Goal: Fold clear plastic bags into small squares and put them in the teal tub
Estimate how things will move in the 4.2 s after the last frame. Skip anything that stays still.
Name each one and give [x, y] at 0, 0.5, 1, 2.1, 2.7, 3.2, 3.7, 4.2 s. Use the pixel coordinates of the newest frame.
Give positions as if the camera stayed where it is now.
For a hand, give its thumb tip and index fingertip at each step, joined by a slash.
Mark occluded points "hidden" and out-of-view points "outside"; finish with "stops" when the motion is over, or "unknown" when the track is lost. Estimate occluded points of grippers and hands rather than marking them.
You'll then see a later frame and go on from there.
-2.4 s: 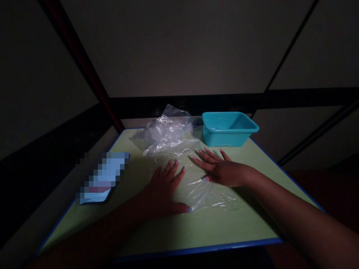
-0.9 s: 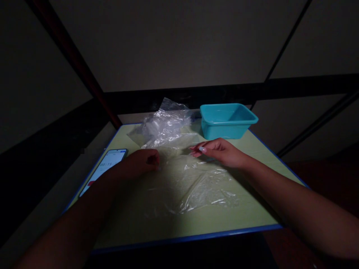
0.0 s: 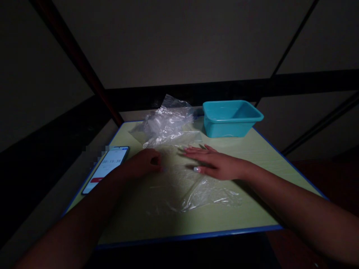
left hand: [164, 169]/[156, 167] [164, 154]/[159, 150] [192, 198]/[185, 158] [168, 190]/[165, 151] [170, 208]/[176, 159] [177, 192]/[176, 155] [183, 207]/[193, 171] [183, 208]/[191, 170]
right hand: [195, 171]/[183, 157] [191, 180]/[179, 154] [188, 190]/[178, 162] [203, 204]/[184, 163] [206, 207]/[184, 168] [216, 206]/[189, 173] [209, 157]/[205, 151] [207, 153]/[210, 142]

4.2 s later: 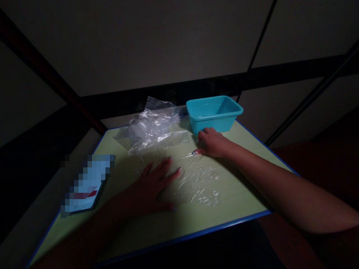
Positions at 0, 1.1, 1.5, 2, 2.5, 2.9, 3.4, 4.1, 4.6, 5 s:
clear plastic bag: [177, 182] [179, 180] [172, 182] [168, 182] [168, 182] [166, 179] [170, 182] [170, 179] stops
left hand: [175, 211]/[180, 171] [177, 193]/[173, 160] [141, 145]/[153, 145] [136, 142]/[152, 147] [141, 145]/[155, 150] [162, 164]/[163, 164] [158, 187]/[160, 189] [157, 194]/[157, 193] [167, 192]/[163, 200] [164, 189]/[162, 196]
right hand: [195, 152]/[198, 140] [190, 180]/[184, 154] [186, 200]/[169, 176] [192, 233]/[175, 219] [189, 233]/[169, 213] [181, 203]/[187, 205] [178, 188]/[180, 187] [174, 197]/[175, 195] [175, 198]/[176, 197] [184, 195]/[181, 192]

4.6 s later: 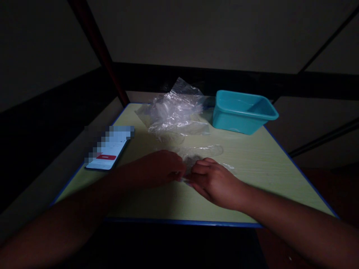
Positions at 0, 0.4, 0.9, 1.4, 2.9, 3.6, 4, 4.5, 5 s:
left hand: [180, 176]/[175, 182] [179, 172]/[176, 178] [181, 176]/[177, 181] [183, 176]/[177, 179] [183, 165]/[178, 167] [180, 162]/[175, 165] stops
right hand: [188, 184]/[188, 183] [197, 184]/[193, 180] [202, 183]/[203, 188] [203, 198]/[200, 179] [207, 172]/[210, 173] [210, 191]/[208, 168] [208, 175]/[207, 170] [228, 176]/[223, 179] [227, 175]/[228, 169]

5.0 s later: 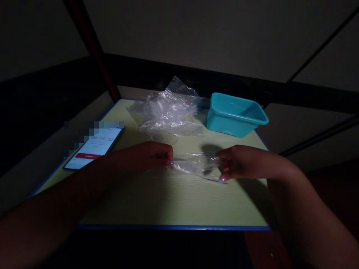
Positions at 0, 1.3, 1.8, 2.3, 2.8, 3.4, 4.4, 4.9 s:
left hand: [172, 165]/[165, 167] [149, 157]/[141, 159] [146, 149]/[143, 153] [157, 143]/[152, 142] [183, 175]/[184, 151] [186, 185]/[192, 156] [185, 183]/[189, 155] [182, 171]/[181, 148]
right hand: [219, 178]/[219, 172] [206, 158]/[210, 163] [204, 158]/[211, 164] [204, 158]/[211, 163] [207, 157]/[210, 161] [207, 153]/[210, 158] [198, 154]/[195, 140] [192, 172]/[185, 151]

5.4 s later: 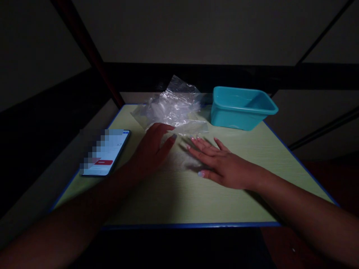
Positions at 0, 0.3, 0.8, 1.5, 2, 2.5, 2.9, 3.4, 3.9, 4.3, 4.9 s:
clear plastic bag: [190, 159] [190, 159] [189, 160] [188, 157] [187, 158] [187, 160] [183, 162] [186, 163] [186, 164] [183, 163] [189, 162]
left hand: [174, 138]/[175, 130] [191, 170]/[188, 147] [182, 157]/[184, 138] [183, 164]/[184, 143] [183, 164]/[186, 142] [184, 150]/[185, 133] [171, 125]/[176, 153] [185, 146]/[176, 168] [187, 157]/[177, 170] [188, 164]/[176, 172] [186, 166]/[175, 172]
right hand: [197, 173]/[186, 148] [196, 199]/[184, 169] [195, 193]/[196, 156] [234, 178]/[243, 160] [174, 192]/[181, 164] [231, 173]/[237, 154] [169, 196]/[177, 165] [195, 186]/[198, 161] [219, 180]/[222, 156] [222, 177]/[229, 154] [192, 176]/[181, 153]

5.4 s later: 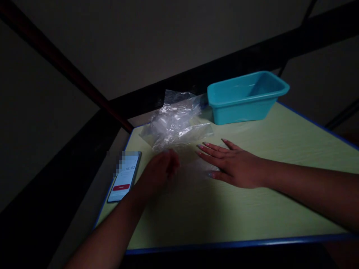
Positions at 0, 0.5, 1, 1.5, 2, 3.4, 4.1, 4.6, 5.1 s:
left hand: [171, 149]/[177, 167] [114, 136]/[120, 161] [190, 163]/[175, 182] [168, 148]/[163, 160] [174, 169]/[164, 174] [171, 174]/[163, 178] [163, 164]/[153, 168] [213, 191]/[205, 158] [202, 183]/[192, 157]

